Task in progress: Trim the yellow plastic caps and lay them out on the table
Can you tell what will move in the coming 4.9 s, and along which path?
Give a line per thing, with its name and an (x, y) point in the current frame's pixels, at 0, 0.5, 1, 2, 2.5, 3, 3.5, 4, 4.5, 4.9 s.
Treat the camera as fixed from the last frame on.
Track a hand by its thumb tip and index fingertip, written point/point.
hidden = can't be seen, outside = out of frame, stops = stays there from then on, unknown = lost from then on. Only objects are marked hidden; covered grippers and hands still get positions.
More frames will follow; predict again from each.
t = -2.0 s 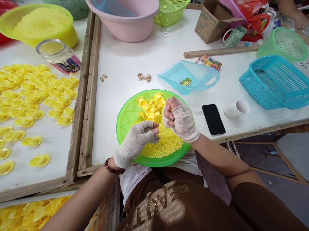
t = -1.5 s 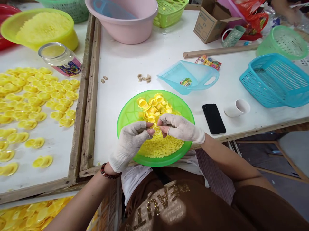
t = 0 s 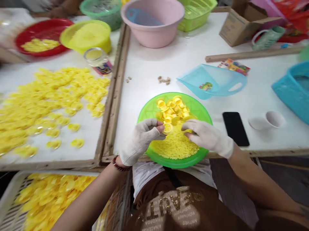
yellow plastic cap: (168, 128) (125, 123) (98, 119) stops
yellow plastic cap: hidden hidden (166, 117) (177, 136) (178, 135) (178, 136) (163, 125) (127, 127) (95, 129) (95, 129)
right hand: (186, 133)/(181, 132) (181, 122)/(178, 122) (171, 119)/(170, 120) (181, 104)/(180, 119) (193, 102)/(187, 117) (191, 105)/(184, 117) (182, 121)/(185, 127) (178, 121)/(177, 122) (173, 121)/(173, 126) (173, 143)/(174, 144)

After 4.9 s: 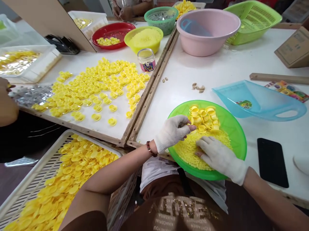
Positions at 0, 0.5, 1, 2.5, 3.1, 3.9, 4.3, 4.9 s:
yellow plastic cap: (193, 130) (198, 138) (203, 143) (125, 122) stops
yellow plastic cap: hidden hidden hidden (198, 132) (188, 128) (203, 143) (204, 143) (147, 119)
left hand: (196, 124)/(194, 121) (207, 135)/(202, 140) (211, 137)/(206, 141) unknown
right hand: (197, 149)/(198, 151) (224, 114)/(218, 127) (242, 111)/(225, 124) (206, 135)/(202, 136) (192, 151)/(196, 152) (241, 109)/(223, 125) (242, 110)/(225, 126) (215, 134)/(211, 133)

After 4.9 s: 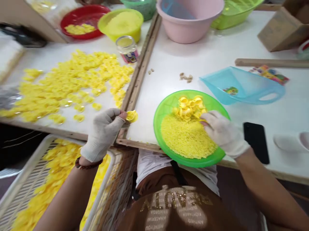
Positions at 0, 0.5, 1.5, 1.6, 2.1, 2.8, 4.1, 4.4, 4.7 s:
yellow plastic cap: (131, 116) (101, 131) (105, 129) stops
yellow plastic cap: hidden hidden (181, 126) (181, 126) (182, 122) (194, 131) (193, 129) (187, 128) (183, 125)
left hand: (128, 115)/(127, 118) (96, 129)/(98, 133) (179, 119)/(180, 123) (182, 121)/(181, 124) (181, 118)/(182, 123) (195, 128)/(191, 133) (191, 127)/(188, 129) (185, 125)/(184, 130) (178, 122)/(177, 125)

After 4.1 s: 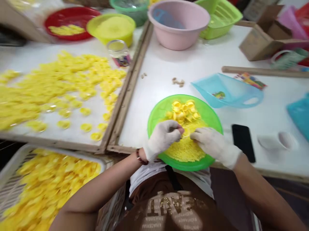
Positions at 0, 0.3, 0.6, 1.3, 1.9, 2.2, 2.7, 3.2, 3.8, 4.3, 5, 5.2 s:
yellow plastic cap: (107, 117) (107, 117) (107, 117) (107, 117) (107, 117) (107, 117) (101, 115) hidden hidden hidden hidden hidden
yellow plastic cap: (102, 126) (102, 126) (102, 126) (102, 126) (102, 126) (102, 126) (102, 126) (95, 119) hidden hidden hidden hidden
yellow plastic cap: (96, 136) (96, 136) (96, 136) (96, 136) (96, 136) (96, 136) (91, 130) (92, 125) hidden hidden hidden hidden
yellow plastic cap: (186, 132) (180, 131) (176, 129) hidden hidden hidden hidden hidden hidden hidden hidden hidden
left hand: (184, 130)/(181, 133) (179, 129)/(178, 134) (171, 126)/(171, 128) (91, 88)/(85, 83) (95, 141)/(95, 135) (94, 138)/(95, 136) (96, 129)/(85, 119) (96, 127)/(89, 117) (24, 126)/(25, 129) (19, 122)/(8, 123) (44, 118)/(33, 110) (65, 125)/(43, 118)
right hand: (196, 136)/(193, 140) (189, 130)/(184, 130) (194, 132)/(189, 131) (171, 129)/(166, 129) (115, 100)/(113, 97) (111, 106)/(109, 102) (101, 116)/(91, 105) (94, 115)/(86, 109) (79, 122)/(73, 112) (86, 126)/(75, 115) (59, 127)/(55, 115) (54, 123)/(50, 111)

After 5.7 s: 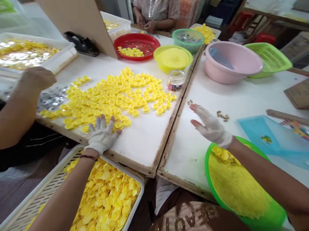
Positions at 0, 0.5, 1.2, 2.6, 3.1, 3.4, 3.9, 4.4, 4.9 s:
yellow plastic cap: hidden hidden hidden (243, 172) (255, 173) (256, 171) (255, 171) (194, 135) (156, 112)
right hand: (193, 121)/(187, 108) (237, 157)/(235, 152) (227, 173)/(226, 167) (297, 157)/(273, 164) (285, 166)/(273, 175) (256, 172)/(257, 173) (258, 174)/(249, 168) (252, 169)/(244, 165) (232, 159)/(227, 158)

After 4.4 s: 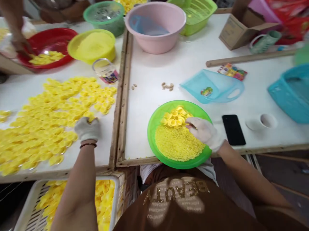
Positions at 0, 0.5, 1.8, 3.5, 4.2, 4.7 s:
yellow plastic cap: (129, 122) (94, 117) stops
yellow plastic cap: hidden (169, 121) (178, 134) (104, 118) stops
yellow plastic cap: hidden hidden hidden hidden (171, 123) (183, 135)
right hand: (189, 126)/(185, 125) (174, 125)/(172, 126) (191, 105)/(187, 116) (178, 124)/(179, 120) (172, 147)/(176, 150) (192, 106)/(187, 117)

